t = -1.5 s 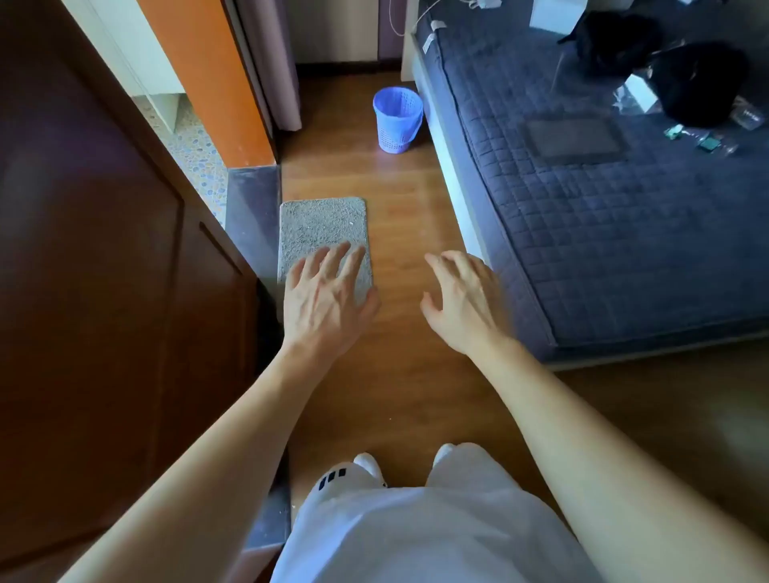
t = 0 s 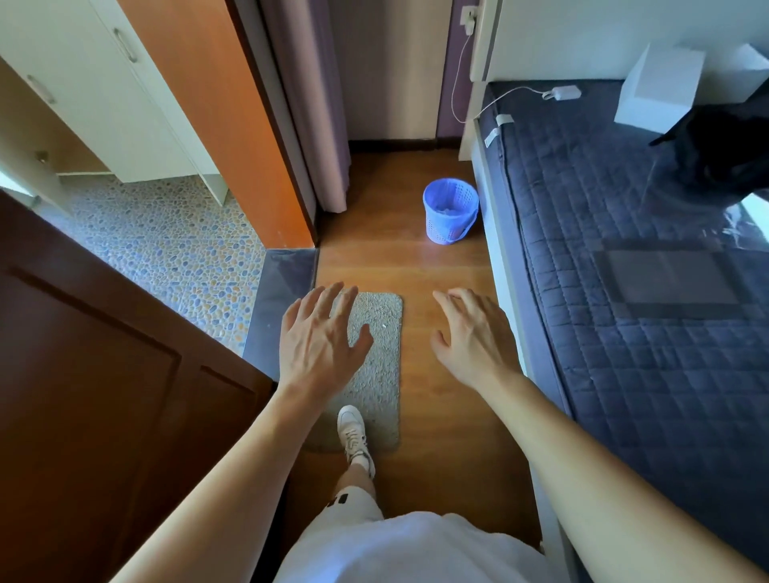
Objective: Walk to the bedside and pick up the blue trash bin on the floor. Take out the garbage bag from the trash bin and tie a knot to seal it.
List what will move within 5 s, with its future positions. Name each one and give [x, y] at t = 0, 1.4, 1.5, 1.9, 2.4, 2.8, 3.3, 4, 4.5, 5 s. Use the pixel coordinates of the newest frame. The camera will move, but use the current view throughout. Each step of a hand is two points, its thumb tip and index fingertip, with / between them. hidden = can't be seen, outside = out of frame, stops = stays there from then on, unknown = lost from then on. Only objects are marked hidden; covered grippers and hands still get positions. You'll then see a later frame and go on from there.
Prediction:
left hand: [365, 325]/[350, 290] [366, 81]/[360, 71] [375, 74]/[369, 65] [394, 57]/[392, 50] [411, 38]/[415, 34] [421, 44]/[426, 42] [434, 62]/[439, 61] [436, 172]/[441, 166] [439, 213]/[446, 206] [440, 213]/[445, 209]
right hand: [438, 331]/[439, 299] [409, 101]/[414, 89] [413, 92]/[419, 82] [425, 76]/[433, 68] [449, 49]/[461, 52] [451, 68]/[464, 63] [451, 83]/[466, 82] [454, 190]/[465, 188] [462, 235]/[471, 236] [469, 214]/[465, 220]

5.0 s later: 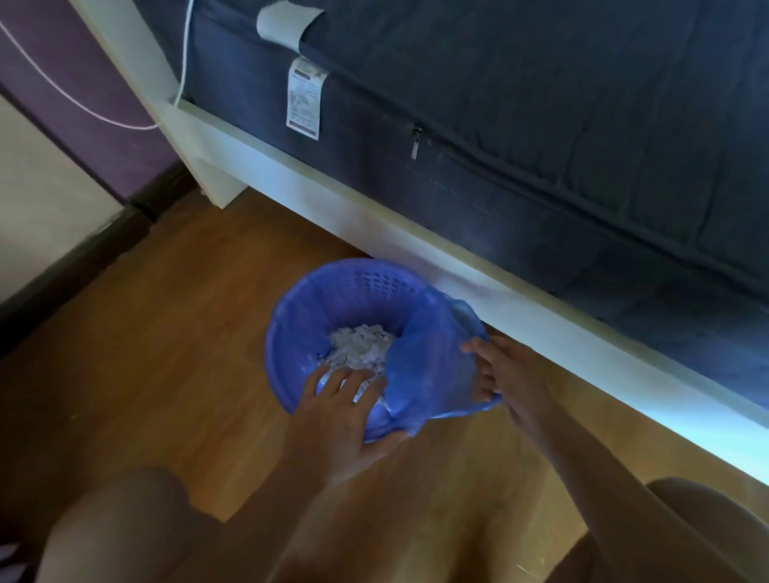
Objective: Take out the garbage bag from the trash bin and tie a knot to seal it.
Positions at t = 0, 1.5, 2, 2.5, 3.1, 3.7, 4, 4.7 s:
blue plastic garbage bag: [373, 343] [309, 353] [344, 347] [350, 350] [353, 355] [357, 361] [360, 347] [327, 353]
right hand: [466, 345]/[469, 364] [350, 363]/[363, 392] [380, 341]/[393, 355] [417, 305]/[420, 295] [416, 317]/[423, 339] [405, 255]/[393, 263] [420, 242]/[418, 232] [323, 288]/[323, 316]

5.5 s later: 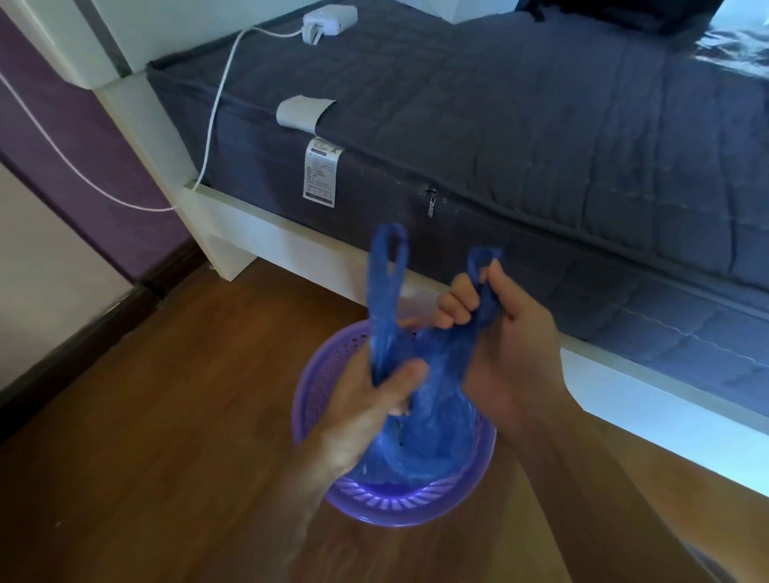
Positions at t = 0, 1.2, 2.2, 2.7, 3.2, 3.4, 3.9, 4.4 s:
blue plastic garbage bag: [421, 415] [400, 413] [412, 444] [370, 436] [400, 471] [408, 462] [432, 446] [411, 442]
left hand: [432, 363]/[428, 360] [377, 351]/[404, 354] [391, 415]/[403, 371] [388, 391]/[384, 403] [417, 441]/[415, 432] [418, 431]/[420, 426] [431, 453]/[442, 436] [401, 416]/[423, 370]
right hand: [483, 262]/[479, 290] [452, 301]/[427, 320] unknown

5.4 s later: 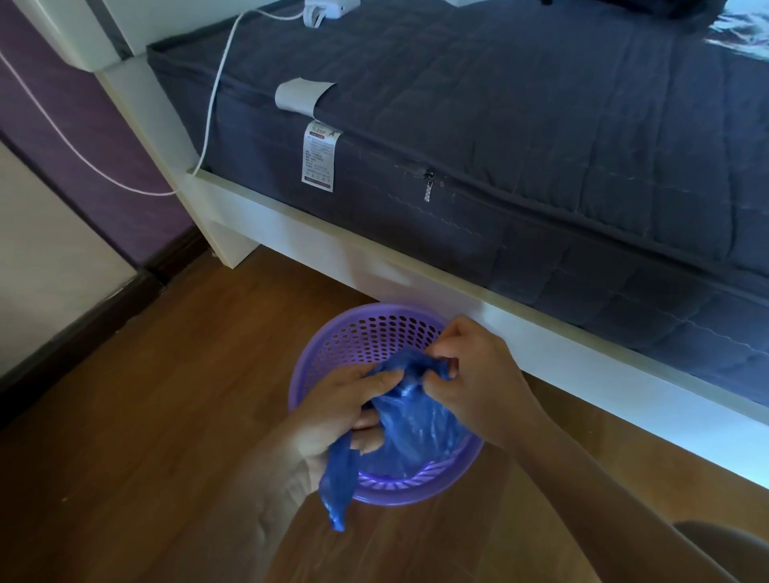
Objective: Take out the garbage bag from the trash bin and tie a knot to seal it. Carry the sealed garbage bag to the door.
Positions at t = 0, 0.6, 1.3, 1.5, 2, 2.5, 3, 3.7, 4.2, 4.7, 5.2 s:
blue plastic garbage bag: [411, 423] [402, 422] [388, 415] [387, 410] [383, 402] [380, 393] [391, 392] hidden hidden hidden hidden
left hand: [403, 374]/[421, 387] [397, 357]/[417, 379] [352, 364]/[333, 398] [347, 363]/[313, 396] [292, 308]/[301, 313] [242, 337]/[237, 350] [343, 290]/[360, 308] unknown
right hand: [421, 372]/[428, 374] [399, 381]/[407, 369] [452, 355]/[489, 370] [468, 324]/[514, 353] [490, 307]/[492, 327] [546, 326]/[556, 346] [438, 299]/[430, 311] unknown

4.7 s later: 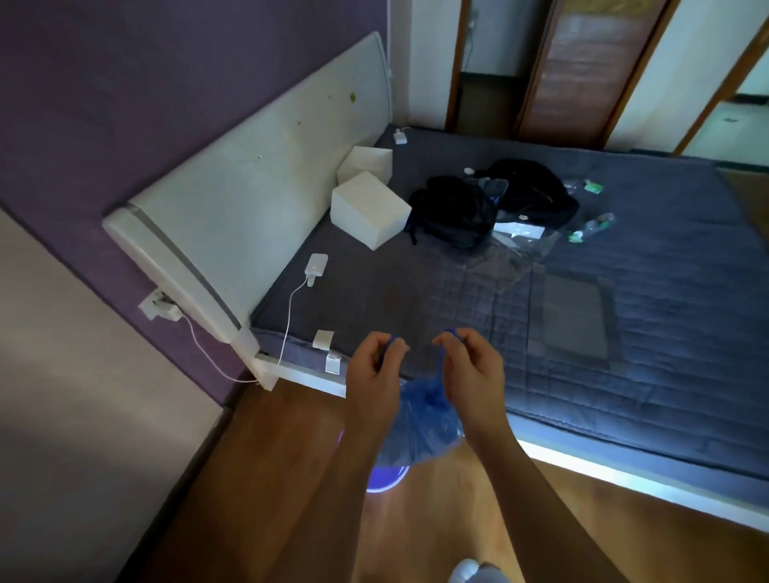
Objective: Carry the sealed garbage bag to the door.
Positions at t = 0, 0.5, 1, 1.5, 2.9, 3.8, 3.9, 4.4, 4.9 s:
blue plastic garbage bag: [421, 423] [599, 388] outside outside outside outside outside outside outside
left hand: [401, 345]/[401, 361] [602, 318]/[604, 323] outside outside outside outside outside outside outside
right hand: [445, 340]/[439, 355] [651, 324]/[651, 344] outside outside outside outside outside outside outside

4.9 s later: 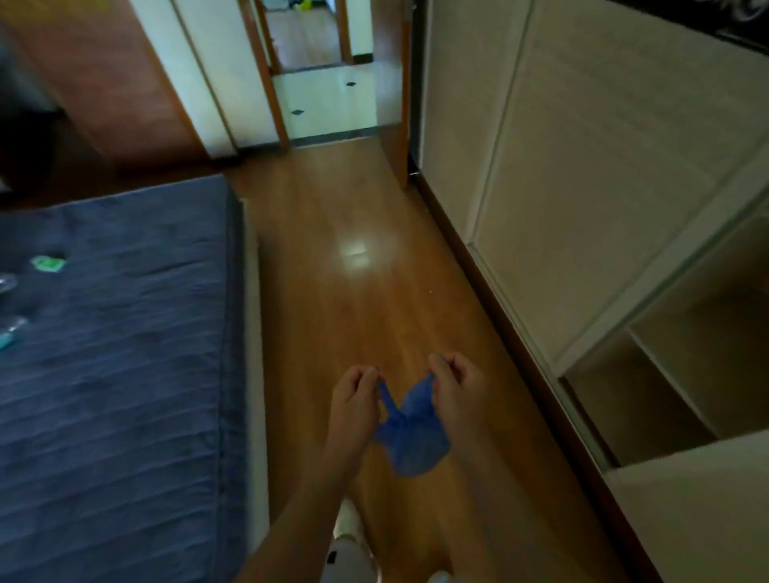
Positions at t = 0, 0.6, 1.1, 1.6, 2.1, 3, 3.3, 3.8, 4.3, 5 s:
blue plastic garbage bag: [412, 435] [275, 314] [253, 230] [276, 157] [277, 126] [238, 77] [241, 66] [241, 40] [225, 43] [214, 30]
left hand: [373, 373]/[385, 388] [248, 269]/[256, 273] [227, 202]/[235, 205] [249, 137]/[257, 137] [252, 109]/[259, 107] [221, 66]/[222, 65] [224, 52]/[226, 51] [224, 36]/[228, 32] [208, 30]/[212, 29] [199, 25]/[203, 22]
right hand: [432, 358]/[434, 378] [285, 262]/[288, 275] [277, 193]/[274, 202] [285, 129]/[284, 138] [288, 102]/[284, 105] [250, 56]/[247, 63] [250, 48]/[249, 51] [249, 33]/[247, 33] [229, 27]/[229, 33] [221, 22]/[218, 22]

